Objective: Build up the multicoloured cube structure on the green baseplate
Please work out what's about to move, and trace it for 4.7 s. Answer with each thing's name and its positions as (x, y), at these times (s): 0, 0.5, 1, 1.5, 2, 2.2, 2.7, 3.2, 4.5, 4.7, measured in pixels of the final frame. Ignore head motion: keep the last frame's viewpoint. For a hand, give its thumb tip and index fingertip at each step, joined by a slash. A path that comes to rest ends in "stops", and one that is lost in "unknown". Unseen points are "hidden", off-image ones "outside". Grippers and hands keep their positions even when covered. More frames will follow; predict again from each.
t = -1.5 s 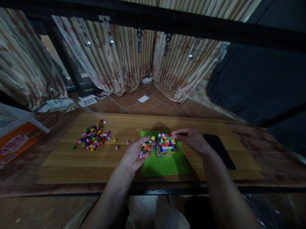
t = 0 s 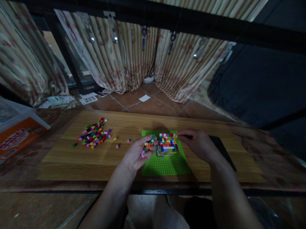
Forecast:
right hand: (178, 137)/(175, 138) (176, 137)/(174, 138) (176, 137)/(175, 138) (174, 134)/(175, 137) (174, 134)/(175, 138) (173, 134)/(175, 137) (172, 134)/(175, 137) (173, 133)/(175, 139) (171, 132)/(173, 139) (175, 130)/(173, 134)

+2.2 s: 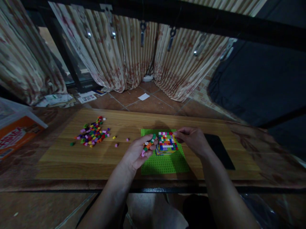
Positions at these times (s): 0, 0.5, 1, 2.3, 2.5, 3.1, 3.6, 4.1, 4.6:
small green brick: (154, 136) (156, 136) (155, 136) (156, 137) (157, 137) (159, 136) (168, 136) (166, 135) hidden
right hand: (173, 132)/(175, 136) (172, 132)/(174, 136) (172, 132)/(174, 138) (170, 131)/(172, 137) (174, 129)/(173, 132) (163, 138)/(159, 136) (169, 136)/(169, 136) (167, 135)/(168, 132) (172, 130)/(169, 129)

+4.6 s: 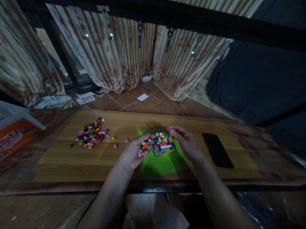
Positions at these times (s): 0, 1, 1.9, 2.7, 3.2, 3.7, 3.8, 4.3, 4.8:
small orange brick: hidden hidden hidden hidden (155, 132) (158, 135) (162, 134) (170, 129) (175, 126)
left hand: (150, 137)/(154, 138) (151, 138)/(153, 138) (153, 140)/(152, 142) (151, 138)/(150, 141) (154, 136)/(154, 138) (157, 139)/(155, 141) (156, 140)/(155, 141) (153, 138)/(152, 140) (153, 138)/(151, 140)
right hand: (171, 130)/(168, 129) (157, 141)/(153, 137) (152, 146)/(147, 145) (152, 145)/(149, 145) (155, 137)/(153, 134) (159, 136)/(157, 137) (162, 134)/(160, 134) (172, 128)/(171, 128) (175, 129)/(179, 126)

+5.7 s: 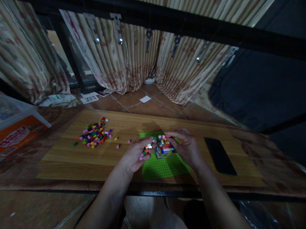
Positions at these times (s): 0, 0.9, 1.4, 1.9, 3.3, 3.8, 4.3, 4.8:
small dark green brick: (155, 138) (155, 138) (156, 139) (158, 139) (175, 133) (165, 138) (167, 138) (162, 139)
left hand: (155, 140)/(153, 141) (156, 140)/(154, 141) (157, 141)/(155, 142) (160, 141)/(159, 143) (155, 140)/(155, 141) stops
right hand: (169, 138)/(164, 134) (167, 136)/(167, 133) (166, 136)/(166, 134) (160, 141)/(157, 140) (176, 133)/(178, 130) (168, 139)/(163, 137) (169, 140)/(164, 136) (164, 139)/(161, 139)

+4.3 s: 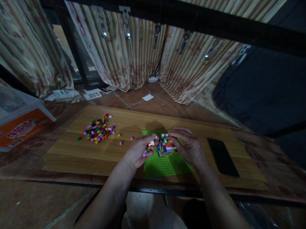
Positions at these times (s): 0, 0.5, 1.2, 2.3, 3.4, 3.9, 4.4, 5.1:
right hand: (172, 139)/(167, 135) (167, 138)/(164, 137) (171, 136)/(169, 134) (168, 135)/(169, 130) (175, 134)/(169, 131) (168, 137)/(163, 140) (168, 136)/(166, 139) (177, 131)/(175, 130)

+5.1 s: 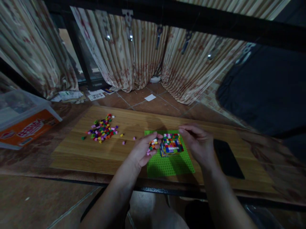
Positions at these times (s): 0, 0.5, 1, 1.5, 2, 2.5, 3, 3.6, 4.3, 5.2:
left hand: (158, 133)/(162, 137) (158, 131)/(160, 139) (162, 132)/(162, 140) (165, 136)/(162, 142) (158, 135)/(157, 138) (158, 135)/(158, 139) (160, 135)/(159, 140) (162, 137)/(160, 141) (163, 137)/(162, 141) (165, 136)/(162, 140)
right hand: (180, 131)/(178, 130) (158, 143)/(155, 142) (165, 138)/(162, 139) (165, 139)/(163, 141) (176, 134)/(173, 131) (169, 137)/(167, 137) (166, 136)/(168, 135) (165, 135)/(168, 134) (169, 134)/(169, 132) (162, 140)/(160, 138)

